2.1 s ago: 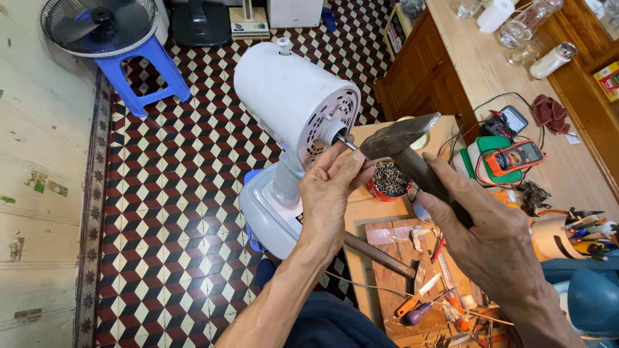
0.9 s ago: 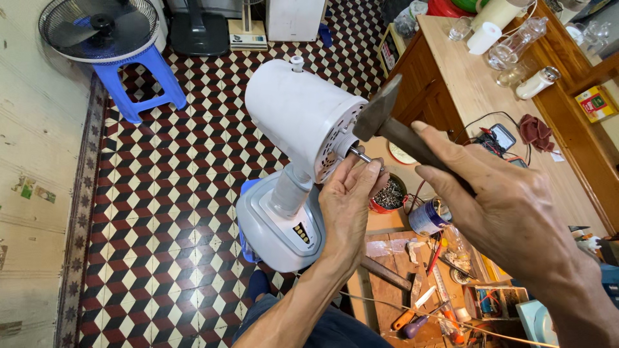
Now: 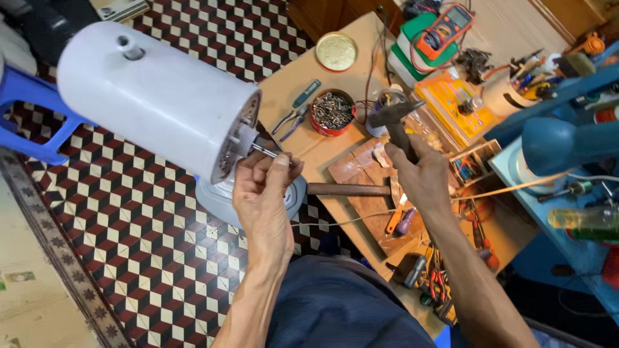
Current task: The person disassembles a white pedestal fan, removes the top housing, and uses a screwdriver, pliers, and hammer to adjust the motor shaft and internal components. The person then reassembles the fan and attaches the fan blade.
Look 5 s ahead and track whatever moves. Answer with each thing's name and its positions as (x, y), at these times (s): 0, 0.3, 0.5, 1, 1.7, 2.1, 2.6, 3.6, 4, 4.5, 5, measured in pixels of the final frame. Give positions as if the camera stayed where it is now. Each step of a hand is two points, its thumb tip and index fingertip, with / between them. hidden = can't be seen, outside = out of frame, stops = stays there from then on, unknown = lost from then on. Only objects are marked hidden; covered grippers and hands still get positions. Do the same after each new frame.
dark-handled cross-peen hammer: (400, 137) (401, 194) (385, 162) (319, 104) (309, 115) (336, 82) (333, 78) (328, 100) (346, 100) (374, 166) (409, 188)
white pedestal fan body: (174, 111) (137, 118) (168, 121) (208, 107) (216, 111) (222, 107) (221, 108) (220, 108) (217, 105) (210, 107) (200, 118)
left hand: (278, 155)/(272, 150) (254, 150)/(247, 141) (256, 148)/(250, 138) (265, 148)/(258, 132) (271, 153)/(265, 140) (274, 155)/(268, 140) (274, 156)/(268, 140) (270, 154)/(265, 141) (270, 150)/(265, 140) (265, 152)/(270, 141) (276, 155)/(283, 159)
right hand: (391, 148)/(395, 151) (392, 194)/(394, 196) (376, 175)/(377, 184) (299, 133)/(294, 88) (288, 133)/(278, 87) (297, 127)/(293, 88) (303, 114)/(297, 61) (309, 131)/(301, 98) (321, 132)/(318, 101) (367, 175)/(376, 170) (402, 196)/(417, 191)

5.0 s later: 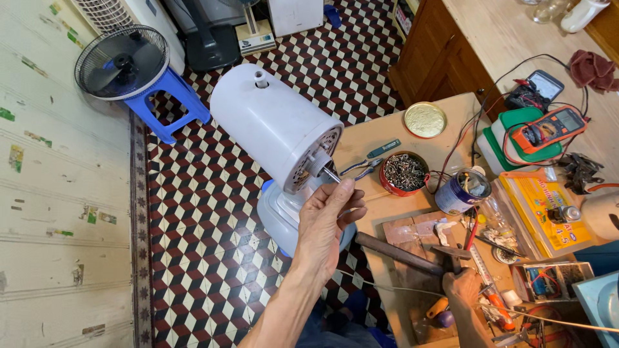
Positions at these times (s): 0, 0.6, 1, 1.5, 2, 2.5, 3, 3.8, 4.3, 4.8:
dark-handled cross-peen hammer: (456, 265) (450, 286) (479, 292) (479, 292) (479, 292) (479, 292) (479, 292) hidden hidden hidden
white pedestal fan body: (278, 137) (337, 231) stops
left hand: (345, 185)/(349, 191) (352, 199)/(359, 198) (433, 333)/outside outside outside outside outside outside outside outside
right hand: (446, 269)/(464, 269) (442, 287)/(439, 286) outside outside outside outside outside outside outside outside

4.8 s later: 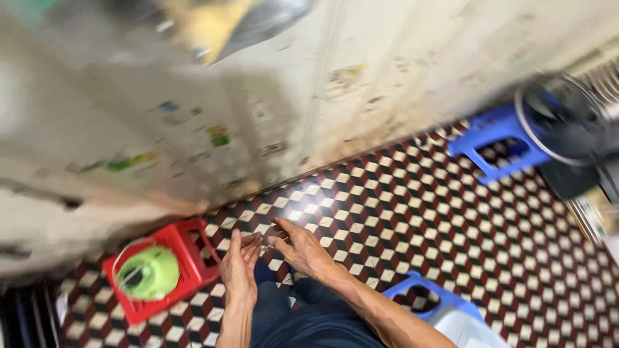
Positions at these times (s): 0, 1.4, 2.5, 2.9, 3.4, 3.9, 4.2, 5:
translucent grey three-blade fan propeller: (573, 118) (573, 118) (504, 77) (506, 72) (522, 56) (558, 51) outside (607, 166)
left hand: (234, 235)/(251, 237) (498, 124)/(495, 141) (503, 79)/(488, 91) (502, 77)/(493, 86) (516, 60)/(506, 68) (553, 55)/(532, 61) outside outside
right hand: (269, 239)/(274, 215) (531, 145)/(526, 149) (517, 140)/(511, 150) (500, 145)/(498, 153) (517, 127)/(512, 136) (576, 94)/(557, 105) outside (559, 173)/(552, 186)

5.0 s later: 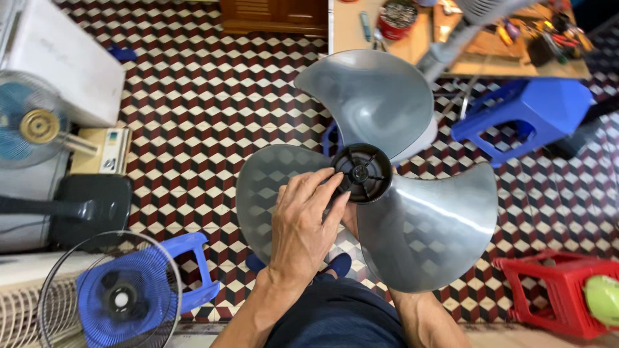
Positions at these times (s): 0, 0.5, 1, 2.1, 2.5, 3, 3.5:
translucent grey three-blade fan propeller: (361, 173) outside outside outside outside outside outside
left hand: (345, 195)/(337, 174) (532, 235)/(535, 214) outside outside outside outside (554, 60)/(537, 72)
right hand: (396, 192)/(386, 178) (543, 242)/(518, 223) outside/(606, 177) outside outside outside (607, 76)/outside

